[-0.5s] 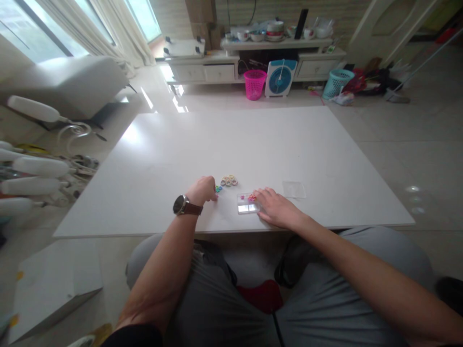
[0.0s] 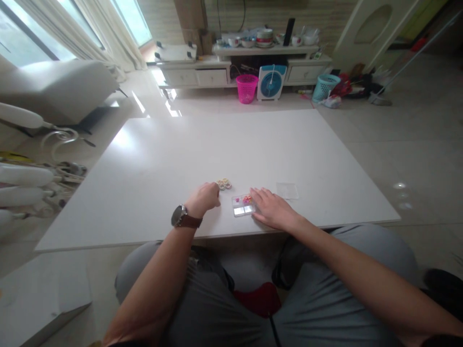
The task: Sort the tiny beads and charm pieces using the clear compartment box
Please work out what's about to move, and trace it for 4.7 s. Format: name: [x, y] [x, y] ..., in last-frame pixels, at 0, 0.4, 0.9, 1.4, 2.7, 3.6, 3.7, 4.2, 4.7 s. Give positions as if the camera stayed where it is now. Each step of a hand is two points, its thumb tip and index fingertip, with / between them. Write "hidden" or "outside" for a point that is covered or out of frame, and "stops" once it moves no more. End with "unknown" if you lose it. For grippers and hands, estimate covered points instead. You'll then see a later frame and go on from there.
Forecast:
right hand: [254, 212]/[249, 191] [209, 246]/[207, 205] [196, 244]/[197, 211] [223, 215]/[220, 197] [247, 210]/[242, 199] stops

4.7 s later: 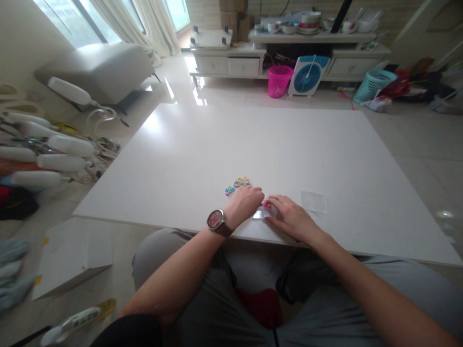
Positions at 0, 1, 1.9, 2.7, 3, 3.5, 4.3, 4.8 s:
left hand: [259, 201]/[256, 204] [233, 190]/[237, 192] [235, 191]/[242, 191] [257, 217]/[261, 208] stops

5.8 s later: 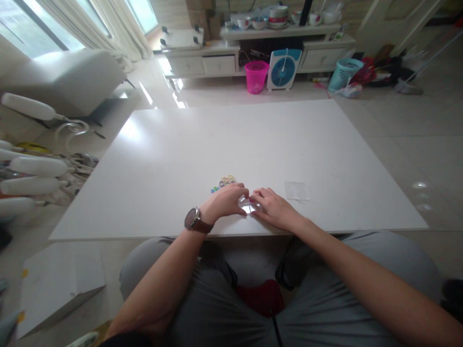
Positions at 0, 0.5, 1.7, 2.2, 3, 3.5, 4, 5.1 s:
left hand: [247, 214]/[248, 202] [246, 214]/[247, 202] [247, 213]/[248, 200] [252, 200]/[253, 203] [253, 200]/[253, 200] [253, 200]/[252, 200] [253, 201]/[253, 200] [252, 193]/[252, 193]

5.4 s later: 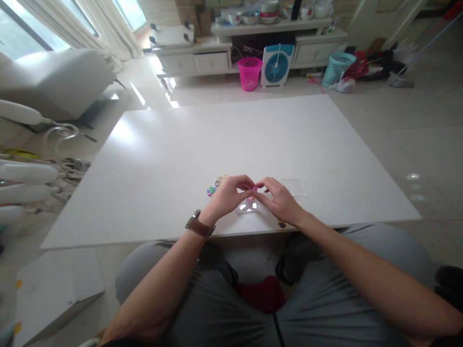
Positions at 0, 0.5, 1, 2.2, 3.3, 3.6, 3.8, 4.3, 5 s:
tiny magenta bead: [255, 187] [260, 188] [260, 192] [262, 196] [263, 192] [268, 182] stops
left hand: [256, 192]/[255, 191] [264, 192]/[261, 190] [260, 194]/[264, 191] [260, 197]/[264, 194] [262, 196]/[265, 192] [262, 197]/[270, 184] [264, 200]/[273, 180] [264, 202]/[273, 177] [259, 198]/[272, 181]
right hand: [253, 193]/[253, 191] [257, 192]/[259, 192] [259, 191]/[257, 193] [262, 195]/[269, 210] [263, 191]/[267, 207] [269, 182]/[268, 199] [269, 182]/[268, 198] stops

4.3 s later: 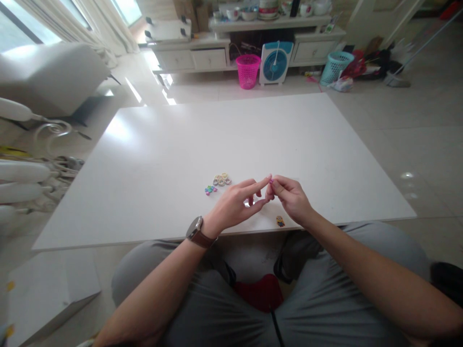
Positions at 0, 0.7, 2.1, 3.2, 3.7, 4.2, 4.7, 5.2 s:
tiny magenta bead: [271, 179] [270, 180] [265, 191] [265, 190] [265, 188] [264, 188] [263, 190] [224, 172]
left hand: [265, 201]/[275, 176] [260, 197]/[274, 180] [260, 196]/[269, 190] [260, 195]/[267, 189] [260, 195]/[268, 188] [260, 194]/[267, 180] [261, 195]/[269, 187] [226, 173]/[229, 172]
right hand: [271, 180]/[269, 195] [270, 181]/[268, 195] [263, 191]/[262, 198] stops

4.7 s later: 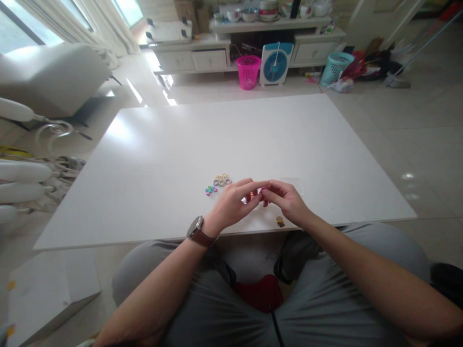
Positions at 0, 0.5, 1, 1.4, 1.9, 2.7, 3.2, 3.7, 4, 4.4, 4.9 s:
tiny magenta bead: [263, 190] [224, 172] [217, 194] [217, 193] [216, 191] hidden hidden hidden hidden hidden hidden
left hand: [261, 195]/[269, 187] [226, 174]/[229, 172] [213, 195]/[217, 196] [211, 194]/[214, 195] [212, 192]/[215, 189] [236, 212]/[237, 199] stops
right hand: [261, 191]/[261, 197] [262, 191]/[261, 195] [262, 192]/[261, 197] [262, 192]/[260, 197] [262, 193]/[260, 197] [255, 210]/[252, 192] stops

